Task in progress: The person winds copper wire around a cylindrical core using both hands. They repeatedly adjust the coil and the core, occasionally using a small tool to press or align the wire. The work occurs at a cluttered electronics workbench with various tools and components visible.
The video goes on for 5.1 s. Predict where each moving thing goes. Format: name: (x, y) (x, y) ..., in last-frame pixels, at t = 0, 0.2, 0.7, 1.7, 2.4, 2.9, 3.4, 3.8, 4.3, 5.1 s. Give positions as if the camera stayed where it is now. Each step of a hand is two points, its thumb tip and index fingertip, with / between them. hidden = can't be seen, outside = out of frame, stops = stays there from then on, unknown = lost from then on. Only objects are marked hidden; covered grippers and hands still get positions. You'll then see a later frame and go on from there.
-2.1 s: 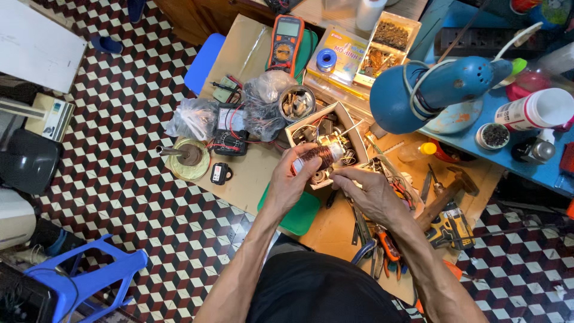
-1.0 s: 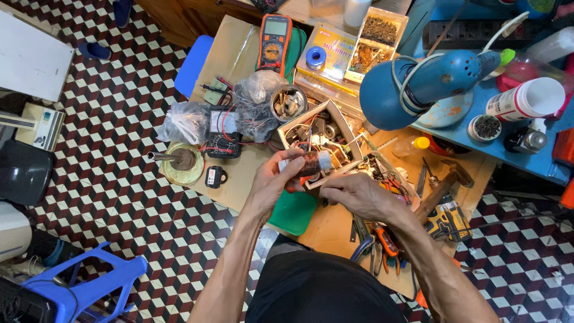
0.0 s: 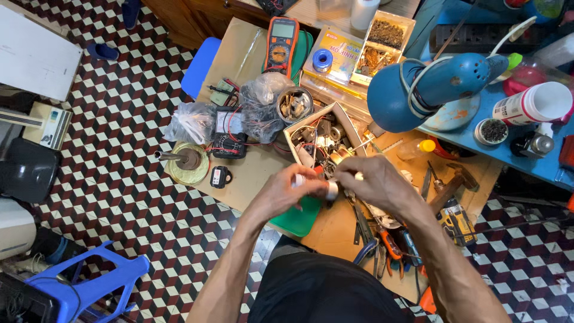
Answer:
white cylindrical core wound with copper wire: (315, 186) (314, 165) (312, 149) (308, 152) (328, 190) (317, 167) (315, 167) (310, 163) (314, 167) (315, 186)
left hand: (320, 183)/(314, 176) (307, 159)/(313, 151) (306, 148)/(311, 135) (302, 148)/(304, 139) (321, 188)/(329, 175) (308, 171)/(313, 154) (303, 166)/(313, 153) (303, 160)/(308, 151) (311, 164)/(314, 155) (320, 186)/(318, 177)
right hand: (341, 177)/(339, 175) (324, 184)/(318, 181) (327, 174)/(324, 173) (319, 193)/(317, 191) (335, 169)/(325, 159) (335, 170)/(328, 167) (327, 177)/(329, 178) (321, 203)/(320, 200) (324, 195)/(321, 190) (341, 179)/(342, 178)

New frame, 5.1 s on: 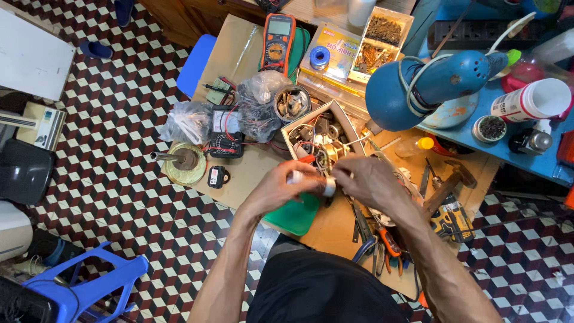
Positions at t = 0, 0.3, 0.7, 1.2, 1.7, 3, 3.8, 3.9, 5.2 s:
white cylindrical core wound with copper wire: (312, 182) (323, 186) (318, 160) (323, 169) (307, 154) (320, 193) (311, 160) (313, 149) (318, 188)
left hand: (317, 182)/(314, 173) (313, 185)/(322, 173) (308, 162)/(313, 150) (316, 171)/(322, 157) (303, 153)/(305, 143) (317, 195)/(322, 180) (314, 164)/(308, 151) (308, 148)/(308, 137) (322, 194)/(320, 177)
right hand: (337, 174)/(339, 174) (328, 164)/(324, 160) (326, 176)/(322, 172) (325, 170)/(320, 165) (323, 184)/(320, 180) (333, 171)/(331, 171) (325, 191)/(326, 194) (319, 186)/(317, 186) (341, 170)/(342, 170)

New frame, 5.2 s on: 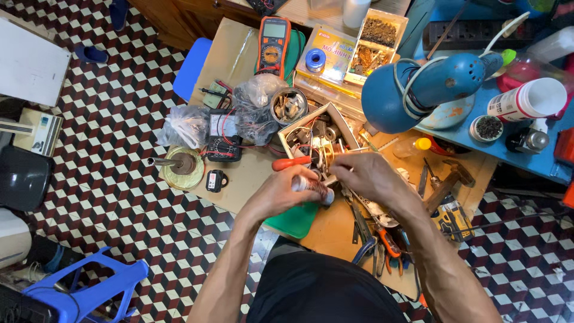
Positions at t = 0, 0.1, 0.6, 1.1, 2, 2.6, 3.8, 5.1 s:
white cylindrical core wound with copper wire: (313, 189) (310, 171) (309, 171) (307, 172) (310, 197) (313, 185) (318, 166) (317, 171)
left hand: (318, 195)/(315, 179) (316, 172)/(313, 162) (312, 173)/(307, 162) (311, 170)/(308, 161) (314, 199)/(315, 184) (321, 187)/(317, 169) (309, 168)/(311, 154) (326, 175)/(312, 159)
right hand: (336, 171)/(337, 171) (329, 185)/(330, 184) (329, 183)/(331, 188) (329, 185)/(330, 185) (333, 172)/(334, 173) (335, 180)/(335, 180) (324, 181)/(322, 176) (338, 174)/(339, 171)

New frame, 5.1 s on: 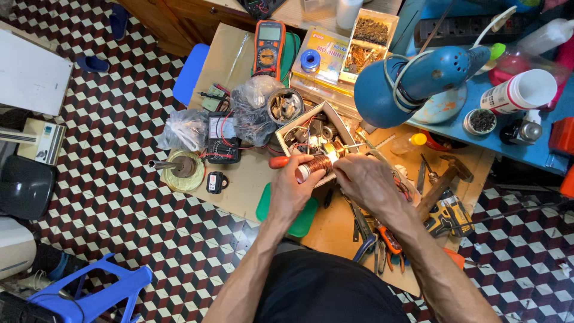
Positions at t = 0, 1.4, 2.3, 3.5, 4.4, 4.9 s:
white cylindrical core wound with copper wire: (316, 167) (369, 186) (346, 203) (311, 188) (305, 155) (324, 201)
left hand: (324, 170)/(310, 155) (324, 143)/(328, 130) (313, 111)/(316, 116) (314, 195)/(315, 172) (304, 160)/(299, 147) (311, 205)/(320, 187)
right hand: (336, 171)/(338, 168) (383, 180)/(382, 173) (361, 196)/(358, 189) (331, 167)/(336, 169) (322, 178)/(319, 174) (329, 167)/(325, 162)

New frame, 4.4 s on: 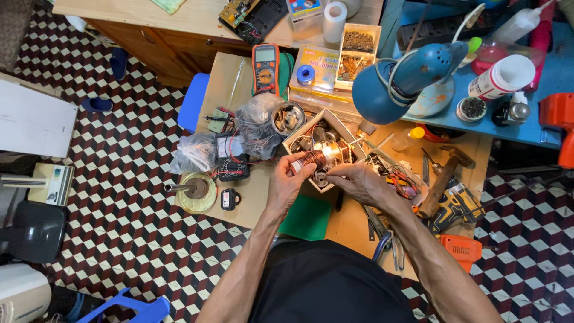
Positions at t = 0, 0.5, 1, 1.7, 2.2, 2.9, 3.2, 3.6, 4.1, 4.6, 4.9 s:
white cylindrical core wound with copper wire: (311, 161) (337, 199) (323, 167) (322, 194) (329, 192) (311, 179) (323, 197) (309, 162) (309, 165) (311, 171) (320, 207)
left hand: (311, 165)/(304, 154) (326, 204)/(330, 188) (316, 176)/(314, 162) (310, 197)/(318, 181) (320, 196)/(323, 181) (314, 185)/(308, 171) (316, 204)/(318, 187) (307, 169)/(301, 154) (308, 170)/(301, 159) (309, 175)/(305, 163) (314, 213)/(318, 196)
right hand: (330, 180)/(326, 177) (335, 169)/(330, 165) (340, 174)/(338, 177) (338, 157)/(335, 157) (335, 164)/(335, 164) (335, 193)/(332, 192) (330, 174)/(331, 176) (327, 186)/(323, 183) (328, 193)/(325, 195) (331, 199)/(334, 201) (335, 175)/(335, 175)

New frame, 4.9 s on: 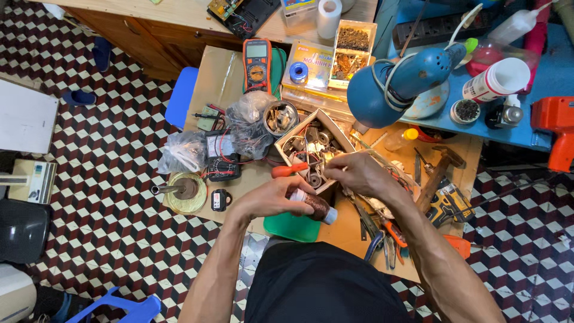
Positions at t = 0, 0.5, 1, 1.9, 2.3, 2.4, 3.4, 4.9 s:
white cylindrical core wound with copper wire: (314, 206) (319, 203) (318, 186) (307, 176) (320, 198) (307, 178) (308, 185) (310, 177)
left hand: (308, 213)/(312, 195) (312, 207)/(315, 194) (308, 195)/(311, 178) (306, 180)/(303, 167) (313, 200)/(316, 184) (307, 182)/(304, 169) (310, 189)/(303, 176) (309, 161)/(312, 153)
right hand: (329, 173)/(329, 174) (328, 169)/(327, 168) (328, 167)/(325, 166) (332, 191)/(327, 188) (330, 176)/(331, 175) (330, 192)/(329, 191) (332, 186)/(331, 189) (323, 174)/(324, 174)

